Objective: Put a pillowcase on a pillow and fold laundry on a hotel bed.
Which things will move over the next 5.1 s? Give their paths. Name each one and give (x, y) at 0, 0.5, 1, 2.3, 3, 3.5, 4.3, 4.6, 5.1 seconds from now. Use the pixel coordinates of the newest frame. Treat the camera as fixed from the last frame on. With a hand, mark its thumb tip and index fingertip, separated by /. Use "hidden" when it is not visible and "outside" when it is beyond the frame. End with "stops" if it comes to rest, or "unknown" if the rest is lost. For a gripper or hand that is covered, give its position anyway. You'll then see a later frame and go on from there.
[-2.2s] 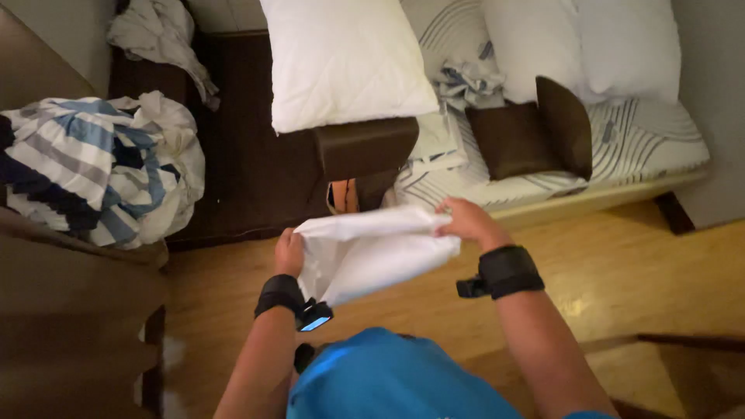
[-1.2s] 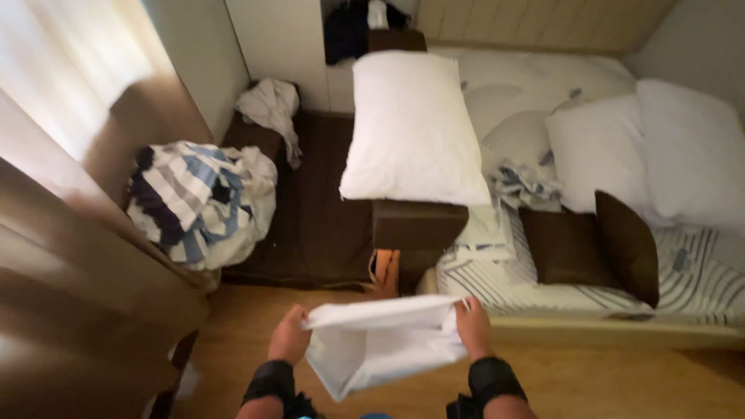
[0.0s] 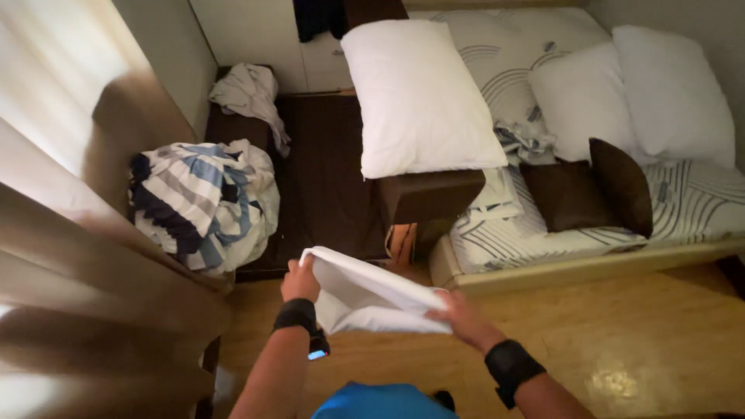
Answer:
white pillowcase: (370, 296) (439, 298) (438, 292) (502, 299) (635, 164) (543, 192) (551, 204) (533, 202) (533, 202)
white quilted pillow: (419, 98) (419, 98) (419, 98) (419, 98) (419, 98) (419, 98) (419, 98) (419, 98) (397, 123)
left hand: (309, 274)/(312, 258) (369, 309)/(382, 289) (368, 283)/(371, 272) (432, 261)/(438, 264) (577, 124)/(581, 93) (520, 189)/(516, 182) (531, 219)/(522, 209) (488, 227)/(475, 216) (408, 213)/(389, 194)
right hand: (432, 318)/(424, 308) (515, 289)/(529, 276) (543, 295)/(539, 285) (614, 316)/(614, 310) outside (631, 221)/(632, 223) (565, 201)/(551, 199) (531, 194)/(518, 194) (467, 182)/(467, 187)

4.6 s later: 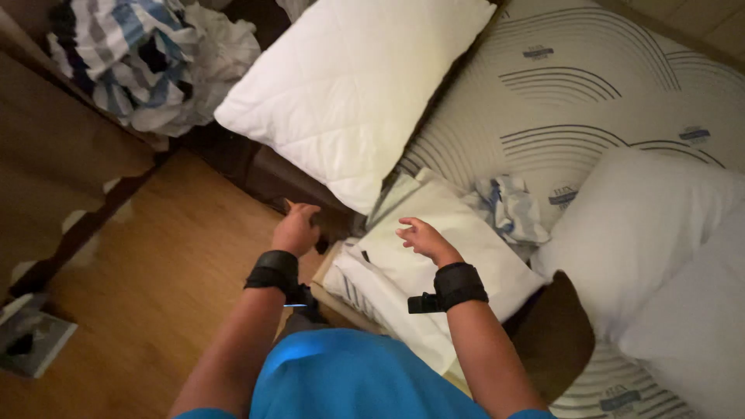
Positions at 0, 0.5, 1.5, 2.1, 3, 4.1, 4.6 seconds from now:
white pillowcase: (440, 265) (440, 265) (440, 265) (440, 265) (440, 265) (440, 265) (450, 244)
white quilted pillow: (355, 87) (343, 68) (344, 80) (335, 129) (320, 108) (337, 173) (308, 176)
left hand: (315, 228)/(316, 210) (250, 157)/(244, 125) (205, 123)/(206, 122) (209, 224)/(210, 222) (231, 164)/(233, 148) (281, 207)/(289, 179) (276, 216)/(283, 188)
right hand: (397, 232)/(400, 224) (350, 174)/(358, 180) (339, 208)/(340, 216) (366, 292)/(372, 298) (348, 232)/(356, 216) (350, 241)/(373, 216) (409, 318)/(437, 315)

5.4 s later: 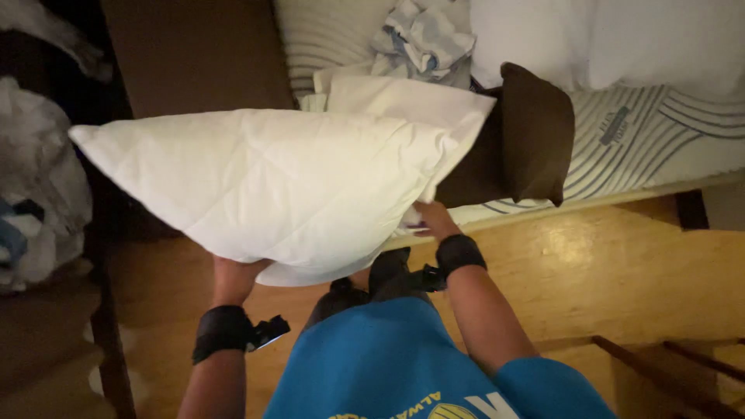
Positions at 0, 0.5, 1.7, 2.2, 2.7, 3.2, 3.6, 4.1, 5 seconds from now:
white pillowcase: (425, 107) hidden (500, 94) (532, 62) (466, 88) (455, 102) (448, 91) outside outside
white quilted pillow: (285, 189) (286, 178) (374, 120) (388, 134) (388, 134) (388, 134) (388, 134) (388, 134) (374, 77)
left hand: (275, 257)/(250, 226) (252, 266)/(233, 224) (358, 212)/(330, 183) (352, 209)/(334, 185) (403, 165)/(393, 129) (355, 82)/(347, 81) (353, 63)/(345, 64) outside outside
right hand: (414, 199)/(410, 202) (380, 190)/(387, 168) (500, 74)/(500, 70) (561, 28)/(555, 8) (538, 30)/outside (548, 14)/(548, 20) (486, 80)/(514, 37) outside outside/(419, 10)

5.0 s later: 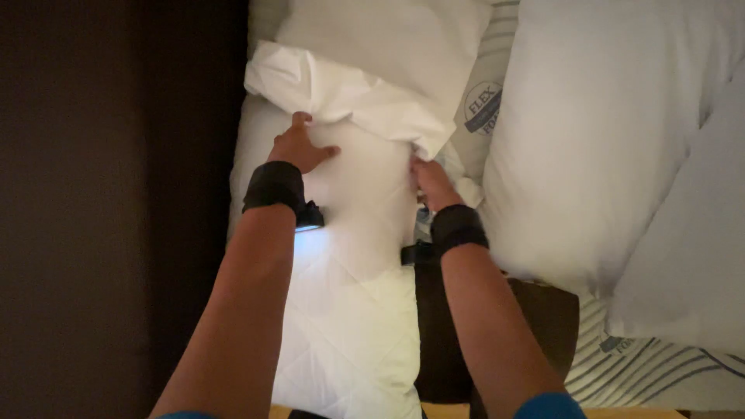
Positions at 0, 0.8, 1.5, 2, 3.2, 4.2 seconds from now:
white pillowcase: (370, 70) (370, 70) (370, 70) (376, 139) (453, 213) (500, 260)
white quilted pillow: (338, 250) (332, 263) (332, 322) (312, 343) (354, 340) (369, 356)
left hand: (336, 152)/(306, 118) (279, 285)/(277, 284) (333, 369)/(287, 342) (317, 381)/(269, 355) (400, 266)/(400, 260) (415, 247)/(416, 242)
right hand: (413, 157)/(408, 163) (372, 253)/(390, 230) (416, 325)/(391, 317) (435, 193)/(442, 182) (443, 255)/(443, 247) (468, 298)/(467, 288)

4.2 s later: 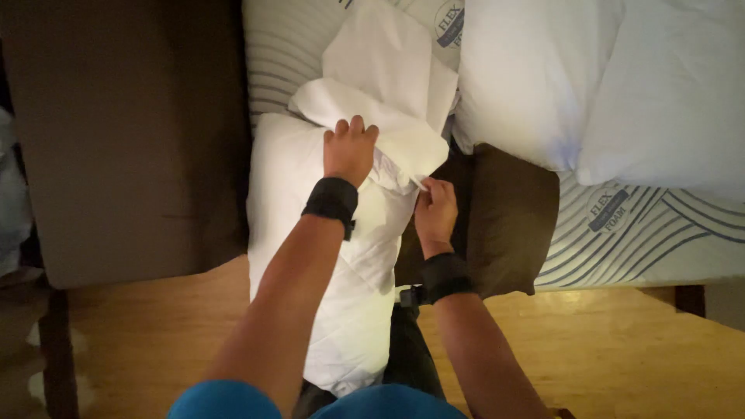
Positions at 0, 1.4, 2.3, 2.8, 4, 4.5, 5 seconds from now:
white pillowcase: (384, 99) (399, 148) (419, 171) (429, 209) (406, 212) (390, 203) (414, 200)
white quilted pillow: (328, 254) (337, 257) (369, 290) (409, 285) (404, 271) (366, 287) (394, 280)
left hand: (367, 144)/(368, 140) (337, 183)/(340, 172) (314, 148)/(311, 132) (309, 183)/(318, 163) (328, 210)/(327, 193) (282, 164)/(284, 144) (292, 176)/(292, 171)
right hand: (426, 191)/(424, 181) (363, 248)/(419, 223) (425, 281)/(429, 251) (477, 284)/(487, 259) (329, 220)/(338, 192) (331, 234)/(351, 196) (383, 229)/(407, 190)

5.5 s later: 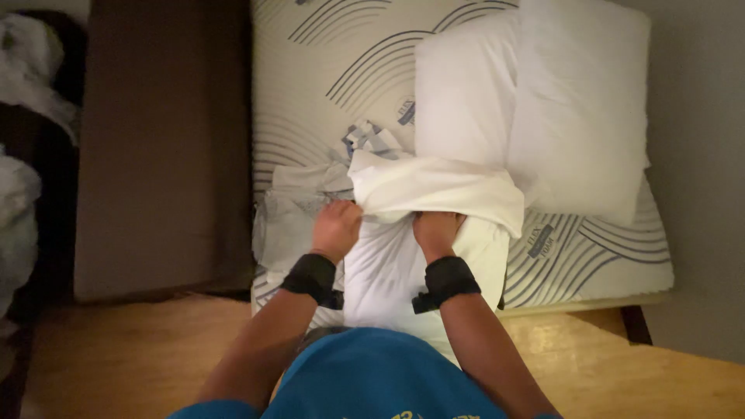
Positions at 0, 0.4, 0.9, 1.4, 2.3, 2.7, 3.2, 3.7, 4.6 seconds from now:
white pillowcase: (435, 189) (436, 190) (444, 186) (425, 179) (405, 200) (426, 208) (414, 212) (415, 210) (406, 205)
white quilted pillow: (417, 268) (423, 270) (427, 259) (427, 261) (402, 271) (410, 279) (406, 284) (405, 285) (403, 271)
left hand: (359, 218)/(359, 214) (360, 213)/(359, 208) (364, 210)/(367, 204) (368, 227)/(373, 222) (340, 225)/(339, 214) (374, 226)/(375, 201) (349, 238)/(350, 221) (325, 222)/(334, 207) (339, 248)/(337, 240)
right hand: (416, 212)/(425, 195) (415, 211)/(417, 197) (392, 199)/(398, 189) (407, 196)/(416, 192) (426, 221)/(444, 209) (443, 260)/(447, 245) (458, 256)/(467, 251) (467, 253)/(480, 236) (460, 236)/(469, 225)

